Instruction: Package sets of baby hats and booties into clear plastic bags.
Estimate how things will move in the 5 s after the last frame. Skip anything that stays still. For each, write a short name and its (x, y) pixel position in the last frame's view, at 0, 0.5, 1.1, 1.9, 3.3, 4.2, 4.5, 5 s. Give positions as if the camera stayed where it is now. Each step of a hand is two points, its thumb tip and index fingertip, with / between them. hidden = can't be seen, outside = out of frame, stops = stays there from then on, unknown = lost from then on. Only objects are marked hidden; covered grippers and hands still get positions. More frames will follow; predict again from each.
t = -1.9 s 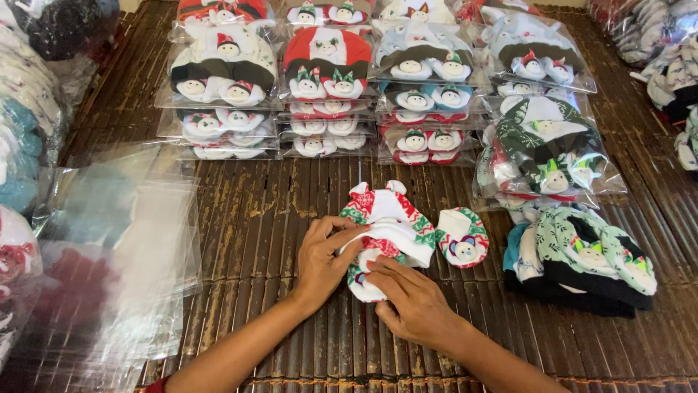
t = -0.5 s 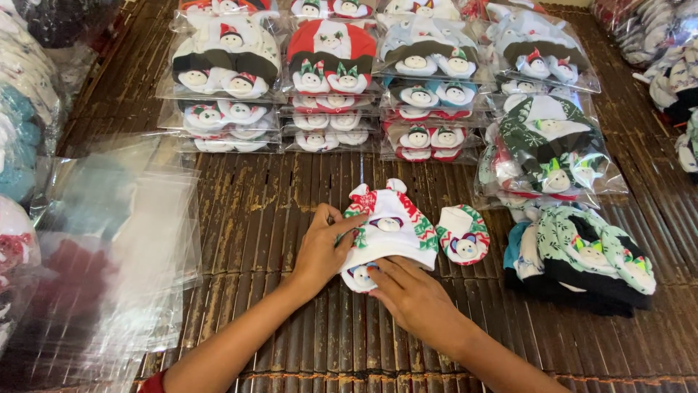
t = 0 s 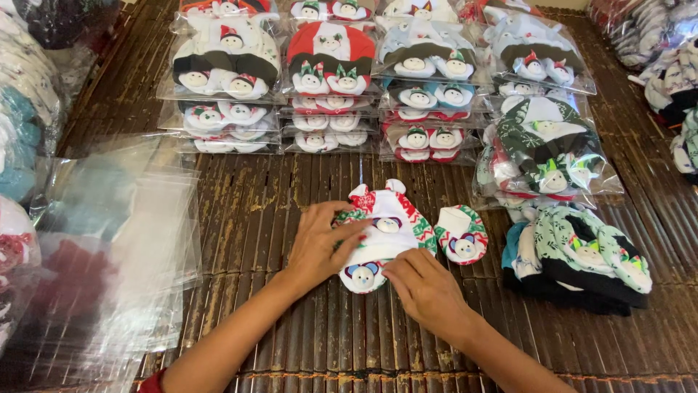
red and green bootie with bear face: (461, 238) (461, 238) (461, 238) (460, 228) (403, 268) (409, 265) (409, 261) (416, 259)
left hand: (359, 235)/(369, 222) (364, 246)/(372, 232) (360, 243)/(371, 228) (364, 245)/(373, 231) (400, 240)/(401, 238) (400, 243)/(399, 237) (403, 249)/(402, 242) (394, 250)/(404, 243)
right hand: (388, 274)/(387, 269) (364, 291)/(372, 267) (371, 287)/(368, 278) (456, 257)/(452, 224) (404, 293)/(389, 276) (415, 276)/(409, 256) (414, 268)/(408, 254) (436, 252)/(428, 238)

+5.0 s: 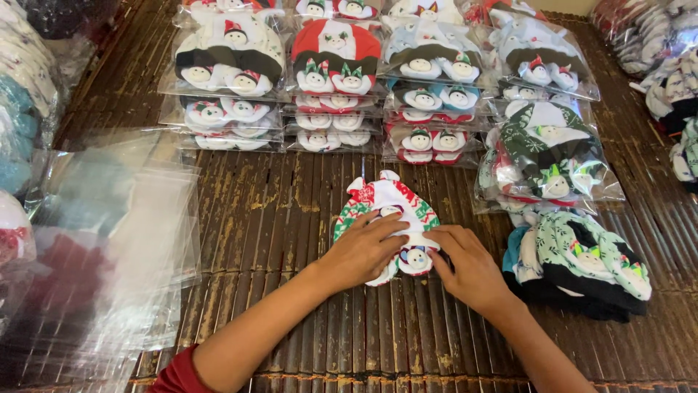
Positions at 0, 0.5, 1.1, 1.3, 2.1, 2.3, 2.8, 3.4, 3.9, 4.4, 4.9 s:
red and green bootie with bear face: (380, 274) (380, 274) (380, 274) (380, 274) (380, 274) (380, 274) (380, 274) (380, 274) (374, 272) (372, 270) (361, 262)
red and green bootie with bear face: (414, 259) (407, 260) (408, 262) (408, 262) (406, 263) (406, 263) (406, 263) (406, 263) (406, 263) (406, 263) (400, 262)
left hand: (392, 249)/(403, 242) (378, 235)/(393, 232) (391, 248)/(410, 236) (391, 248)/(411, 235) (392, 244)/(390, 244) (385, 251)/(388, 247) (374, 238)/(377, 234) (360, 234)/(365, 234) (400, 263)/(398, 237) (379, 261)/(386, 239) (144, 260)/(150, 225)
right hand: (434, 251)/(426, 238) (429, 255)/(425, 251) (411, 282)/(405, 265) (410, 279)/(407, 261) (428, 256)/(422, 254) (433, 257)/(422, 255) (405, 250)/(397, 242) (409, 244)/(394, 224) (402, 224)/(383, 202) (392, 220)/(382, 204) (393, 281)/(386, 254)

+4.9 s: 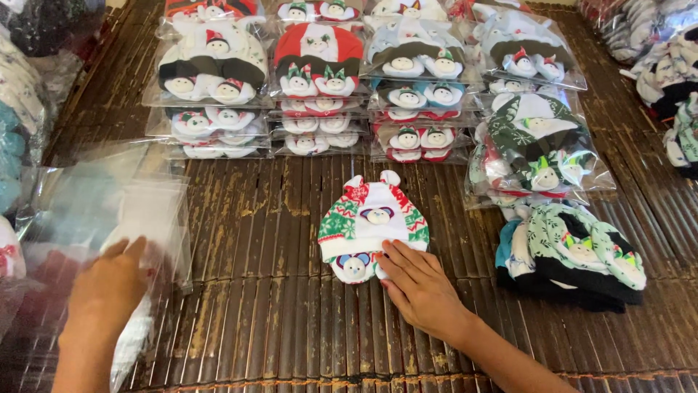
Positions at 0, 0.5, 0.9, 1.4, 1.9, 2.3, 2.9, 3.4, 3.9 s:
white baby hat with red and green pattern: (375, 217) (376, 217) (376, 217) (376, 217) (376, 217) (378, 215) (427, 262) (438, 290) (391, 276)
red and green bootie with bear face: (353, 266) (353, 266) (353, 266) (353, 266) (353, 266) (358, 265) (420, 328) (421, 355) (388, 333)
red and green bootie with bear face: (389, 265) (393, 268) (393, 268) (393, 268) (393, 268) (398, 267) (471, 326) (484, 357) (429, 336)
clear plastic bag: (122, 257) (120, 258) (280, 252) (354, 228) (361, 199) (363, 203) (358, 190) (356, 207) (362, 204)
left hand: (138, 272)/(143, 236) (159, 252)/(152, 254) (327, 227)/(320, 226) (373, 276)/(376, 224) (340, 200)/(338, 201) (356, 228)/(350, 225) (347, 207)/(359, 207) (372, 253)/(369, 253) (381, 243)/(387, 221)
right hand: (386, 284)/(379, 257) (391, 282)/(381, 260) (356, 309)/(354, 248) (405, 216)/(402, 226) (431, 203)/(436, 217) (398, 225)/(409, 218) (447, 263)/(455, 231) (470, 293)/(477, 235) (400, 279)/(405, 238)

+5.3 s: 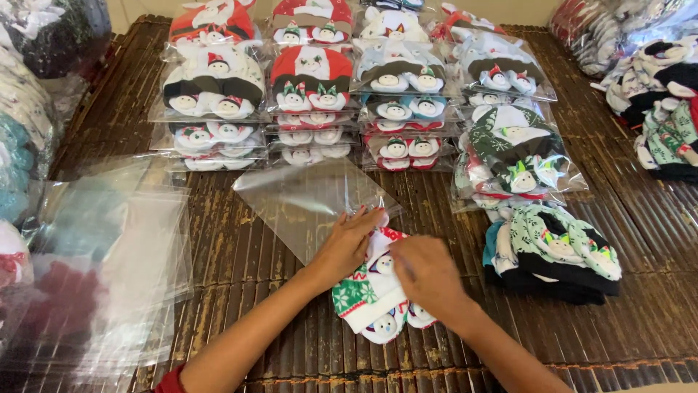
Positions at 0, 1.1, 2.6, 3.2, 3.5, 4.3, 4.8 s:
white baby hat with red and green pattern: (376, 267) (368, 259) (362, 226) (362, 223) (375, 247) (378, 255) (362, 217)
red and green bootie with bear face: (382, 326) (382, 326) (349, 282) (344, 270) (363, 303) hidden hidden
red and green bootie with bear face: (420, 314) (420, 314) (388, 273) (384, 268) (400, 297) (408, 293) (399, 273)
clear plastic bag: (316, 210) (332, 220) (356, 216) (359, 218) (370, 236) (367, 239) (363, 242)
left hand: (365, 238)/(384, 212) (382, 269)/(411, 239) (325, 283)/(334, 257) (317, 268)/(321, 261) (340, 311)/(355, 283) (366, 320)/(394, 281) (374, 310)/(394, 279)
right hand: (396, 257)/(390, 252) (408, 249)/(409, 234) (416, 262)/(409, 246) (411, 260)/(409, 248) (435, 289)/(427, 270) (376, 344)/(377, 311) (353, 271)/(354, 250)

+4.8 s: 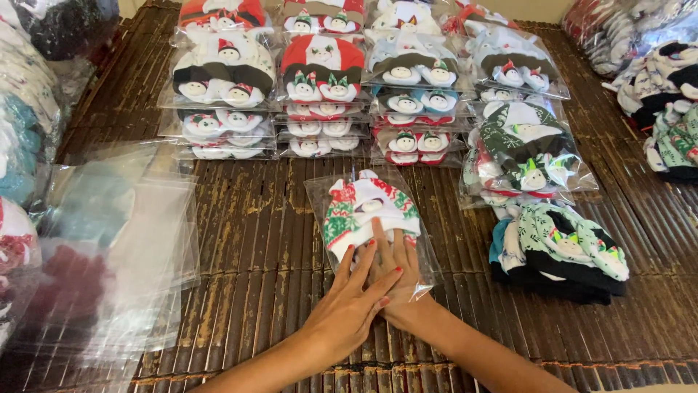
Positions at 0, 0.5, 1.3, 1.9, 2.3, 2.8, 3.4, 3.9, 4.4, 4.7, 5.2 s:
red and green bootie with bear face: (408, 266) (400, 244) (395, 249) (395, 249) (393, 253) (394, 254) (406, 237) (405, 246) stops
clear plastic bag: (371, 235) (372, 234) (373, 242) (373, 245) (376, 243) (376, 245) (381, 231) (382, 219) stops
left hand: (380, 302)/(401, 272) (385, 315)/(386, 264) (332, 274)/(333, 278) (331, 273)/(331, 274) (319, 268)/(318, 272) (327, 279)/(326, 277) (331, 263)/(330, 263) (325, 262)/(332, 258) (334, 269)/(334, 267) (332, 263)/(335, 261) (331, 229)/(320, 220)
right hand: (359, 264)/(362, 242) (372, 315)/(372, 252) (433, 250)/(429, 256) (435, 248)/(431, 252) (441, 253)/(439, 257) (435, 254)/(435, 261) (450, 237)/(446, 242) (442, 254)/(440, 253) (440, 252)/(437, 249) (439, 254)/(441, 241) (432, 240)/(435, 220)

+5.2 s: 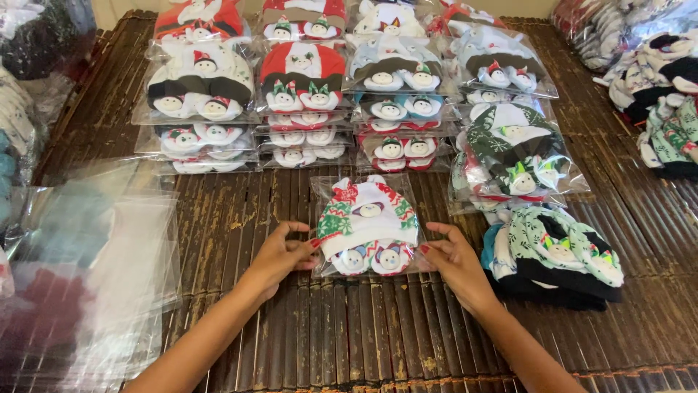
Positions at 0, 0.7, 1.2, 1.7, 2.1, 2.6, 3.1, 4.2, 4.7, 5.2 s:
white baby hat with red and green pattern: (369, 213) (481, 149) (530, 120) (522, 117) stops
red and green bootie with bear face: (351, 259) (448, 210) (516, 161) (509, 158) stops
red and green bootie with bear face: (390, 258) (497, 213) (553, 165) (549, 161) stops
clear plastic bag: (369, 227) (480, 167) (531, 135) (524, 132) stops
mint leaf-print hat with black brim: (556, 254) (556, 254) (556, 254) (556, 254) (556, 254) (546, 238) (480, 221) (357, 274) (363, 274) (363, 274)
mint leaf-print bootie with unicorn face: (560, 245) (560, 245) (560, 245) (560, 245) (560, 245) (552, 231) hidden (351, 276) (353, 278) (353, 282)
mint leaf-print bootie with unicorn face: (601, 259) (601, 259) (601, 259) (601, 259) (591, 243) (581, 226) hidden (444, 253) (427, 251) (423, 264)
left hand: (317, 240)/(307, 230) (407, 194)/(410, 169) (476, 159)/(487, 151) (463, 171)/(474, 158) (398, 203)/(407, 192) (333, 252)/(341, 252) (337, 264)/(360, 262) (320, 254)/(315, 216) (346, 274)/(344, 265) (358, 315)/(359, 280)
right hand: (422, 247)/(425, 226) (545, 217)/(544, 175) (584, 170)/(574, 139) (579, 171)/(594, 133) (533, 277)/(537, 225) (557, 257)/(543, 232) (496, 252)/(506, 233) (395, 260)/(396, 257) (425, 259)/(428, 247) (429, 260)/(436, 232)

